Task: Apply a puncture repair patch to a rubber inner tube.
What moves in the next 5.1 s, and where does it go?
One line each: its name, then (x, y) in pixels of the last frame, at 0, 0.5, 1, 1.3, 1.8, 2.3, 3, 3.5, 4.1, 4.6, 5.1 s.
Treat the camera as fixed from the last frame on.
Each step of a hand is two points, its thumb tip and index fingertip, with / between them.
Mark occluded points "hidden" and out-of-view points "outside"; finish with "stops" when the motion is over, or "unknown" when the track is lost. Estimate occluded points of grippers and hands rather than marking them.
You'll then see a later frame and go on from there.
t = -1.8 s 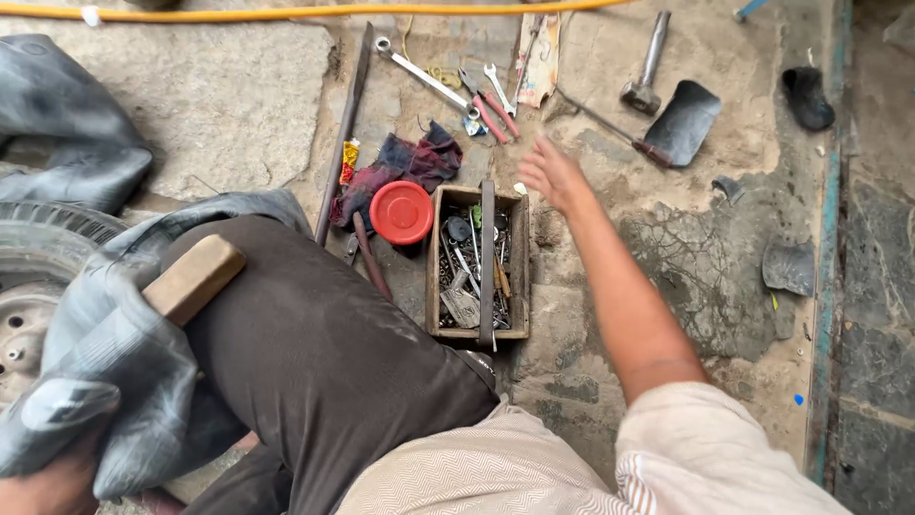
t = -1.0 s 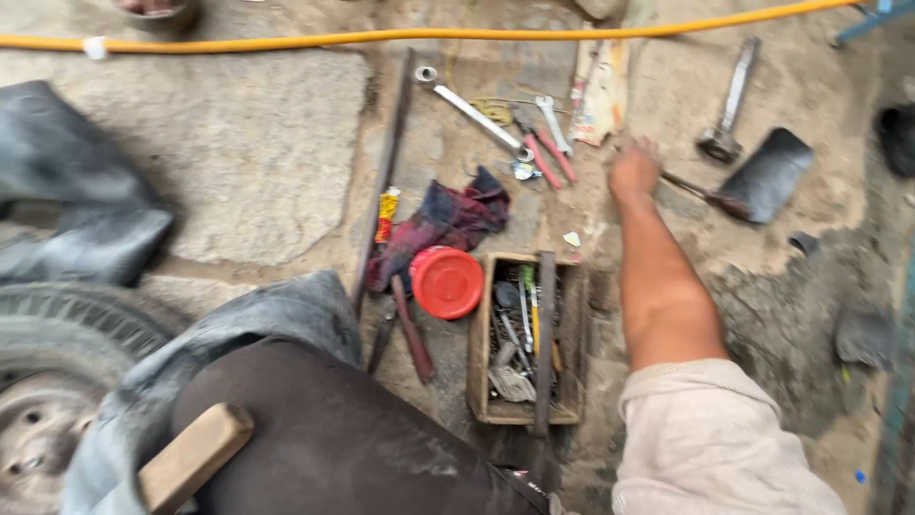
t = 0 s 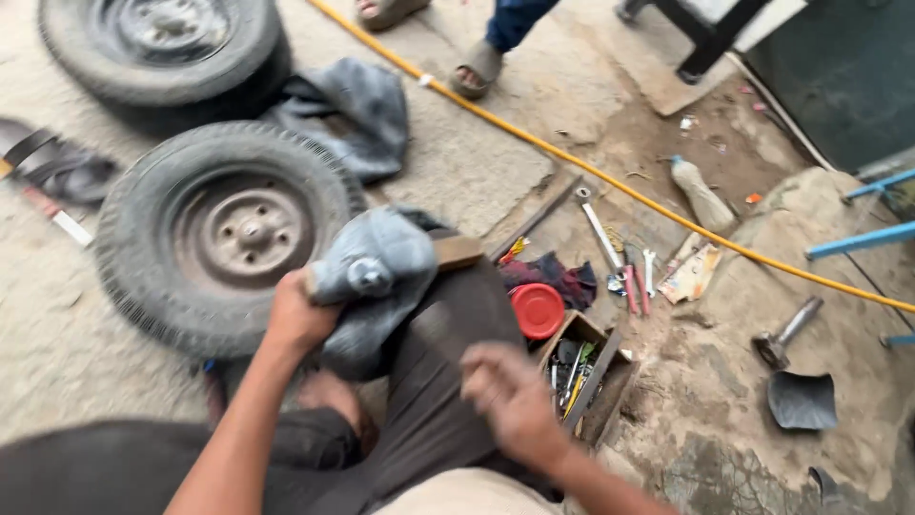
gray rubber inner tube with patch: (377, 279) (366, 293) (368, 296) (366, 294) (370, 293) (369, 293) (376, 298) (358, 301) (362, 299) (356, 301) (360, 294)
long metal tool with brown handle: (457, 352) (513, 373) (459, 344) (428, 331) (414, 347) (540, 353) (619, 329) (405, 241) (540, 171) (565, 189) (517, 163)
right hand: (473, 387)/(467, 365) (448, 406)/(444, 367) (458, 399)/(432, 352) (442, 387)/(429, 344) (467, 401)/(472, 402) (498, 375)/(498, 331) (606, 324)/(604, 305) (432, 288)/(427, 248) (518, 185)/(522, 173) (570, 198)/(565, 187) (525, 182)/(517, 162)

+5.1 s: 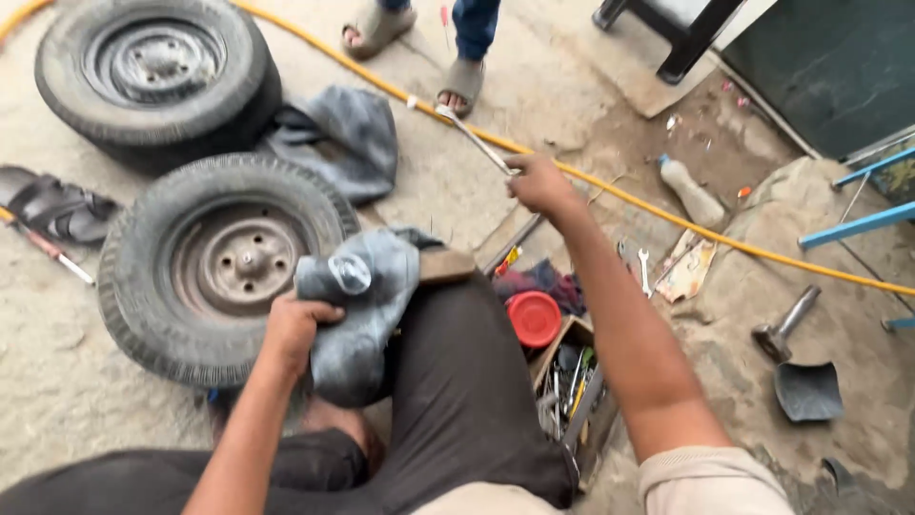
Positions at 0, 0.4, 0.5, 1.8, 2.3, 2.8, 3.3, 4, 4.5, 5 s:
gray rubber inner tube with patch: (357, 305) (357, 304) (355, 307) (357, 325) (360, 321) (359, 323) (363, 327) (361, 326) stops
wooden block: (389, 272) (384, 275) (384, 276) (376, 298) (377, 290) (378, 289) (381, 288) (380, 285) (377, 290) (375, 281)
long metal tool with brown handle: (502, 164) (498, 194) (486, 189) (399, 346) (567, 373) (399, 341) (581, 345) (479, 365) (411, 335) (443, 295)
left hand: (335, 312)/(336, 292) (333, 318)/(338, 301) (335, 321)/(338, 303) (338, 330)/(325, 308) (341, 338)/(330, 323) (339, 328)/(329, 314) (344, 323)/(332, 311) (339, 322)/(324, 307) (340, 326)/(332, 310) (340, 324)/(333, 307)
right hand: (512, 182)/(503, 164) (536, 209)/(506, 185) (497, 211)/(477, 190) (433, 402)/(420, 356) (537, 370)/(513, 383) (431, 394)/(416, 355) (518, 402)/(495, 410) (461, 406)/(451, 397) (426, 382)/(420, 341) (429, 329)/(419, 299)

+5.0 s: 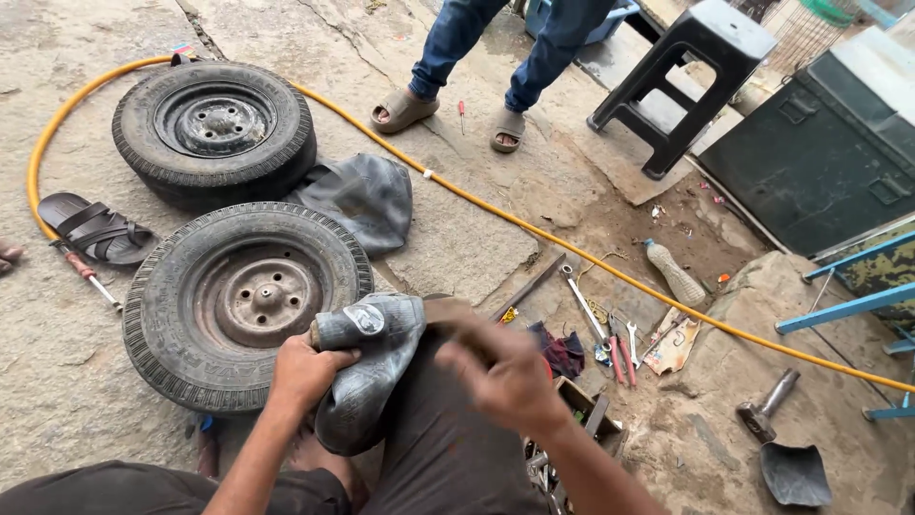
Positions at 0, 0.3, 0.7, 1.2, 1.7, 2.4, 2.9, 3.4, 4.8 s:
long metal tool with brown handle: (465, 326) (449, 290) (416, 300) (456, 279) (524, 387) (533, 352) (432, 372) (580, 409) (468, 402)
right hand: (450, 356)/(442, 328) (456, 326)/(448, 317) (440, 326)/(420, 291) (461, 314)/(462, 283) (488, 400)/(475, 383) (545, 355)/(526, 316) (431, 426)/(421, 385) (515, 421)/(498, 421) (476, 429)/(496, 384)

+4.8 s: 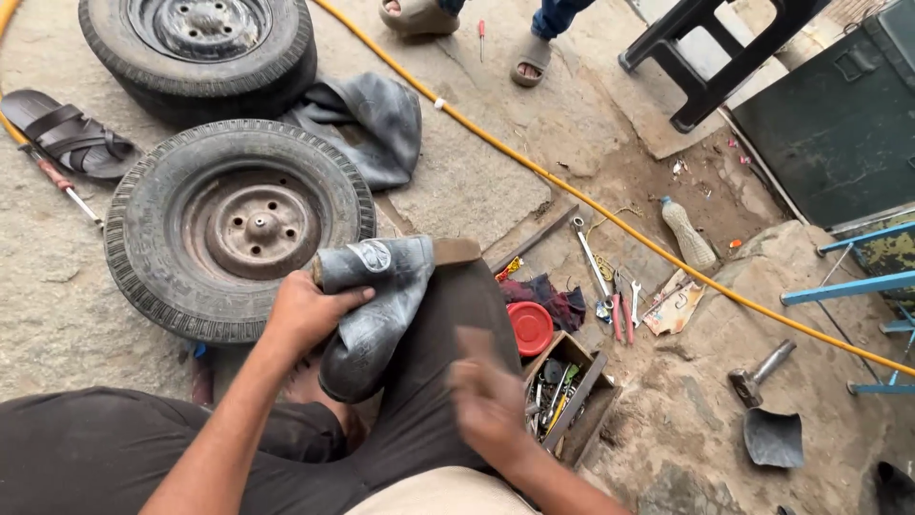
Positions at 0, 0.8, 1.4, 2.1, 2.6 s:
gray rubber inner tube with patch: (375, 303) (371, 296) (368, 276) (369, 276) (373, 287)
long metal tool with brown handle: (479, 351) (424, 302) (428, 217) (391, 187) (413, 204)
left hand: (370, 293)/(363, 275) (358, 289)/(350, 275) (360, 293)/(302, 226) (364, 280)/(323, 203) (367, 283)/(346, 236)
right hand: (485, 377)/(511, 335) (440, 351)/(438, 311) (451, 266)/(435, 227) (417, 241)/(402, 207) (407, 253)/(398, 226)

